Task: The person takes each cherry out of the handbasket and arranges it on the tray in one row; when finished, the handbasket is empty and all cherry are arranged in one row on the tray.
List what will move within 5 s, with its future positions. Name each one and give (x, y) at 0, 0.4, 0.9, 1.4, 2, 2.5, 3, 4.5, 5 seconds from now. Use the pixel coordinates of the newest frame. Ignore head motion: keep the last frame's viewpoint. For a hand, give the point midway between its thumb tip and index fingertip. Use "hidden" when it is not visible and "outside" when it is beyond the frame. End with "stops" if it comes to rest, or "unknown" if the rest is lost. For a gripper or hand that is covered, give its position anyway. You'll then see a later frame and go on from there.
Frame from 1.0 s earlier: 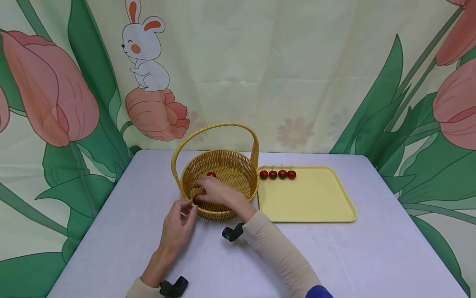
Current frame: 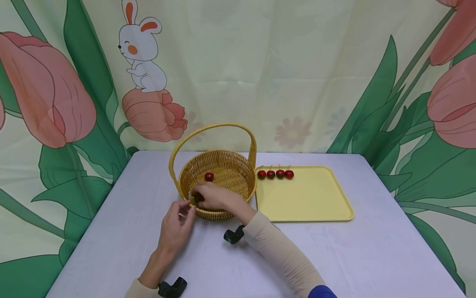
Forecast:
dark red cherry: (198, 197) (206, 192) (220, 186) (237, 179) (263, 165) (284, 161) (294, 166) (297, 172) (297, 173)
right hand: (196, 201) (205, 196) (219, 190) (237, 183) (264, 167) (285, 161) (296, 166) (300, 172) (304, 169)

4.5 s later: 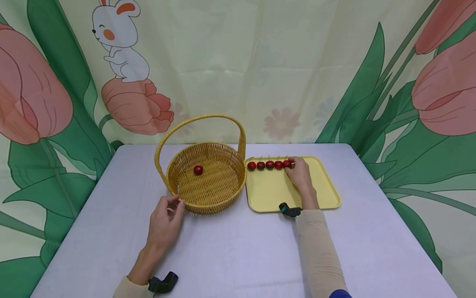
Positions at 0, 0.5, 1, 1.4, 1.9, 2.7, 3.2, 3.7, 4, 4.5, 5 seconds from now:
right hand: (290, 163) (294, 160) (288, 151) (273, 148) (243, 153) (206, 167) (199, 172) (198, 174) (197, 176) (198, 179) (204, 174)

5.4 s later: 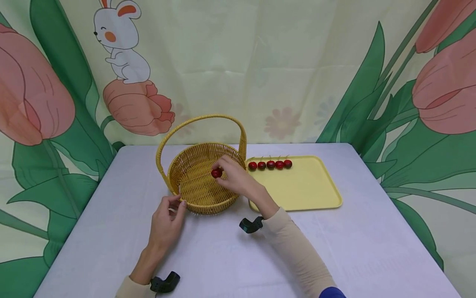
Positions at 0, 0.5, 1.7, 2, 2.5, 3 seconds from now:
dark red cherry: (216, 172) (236, 167) (292, 156) (298, 159) (296, 163) (296, 164)
right hand: (217, 175) (237, 170) (295, 157) (300, 160) stops

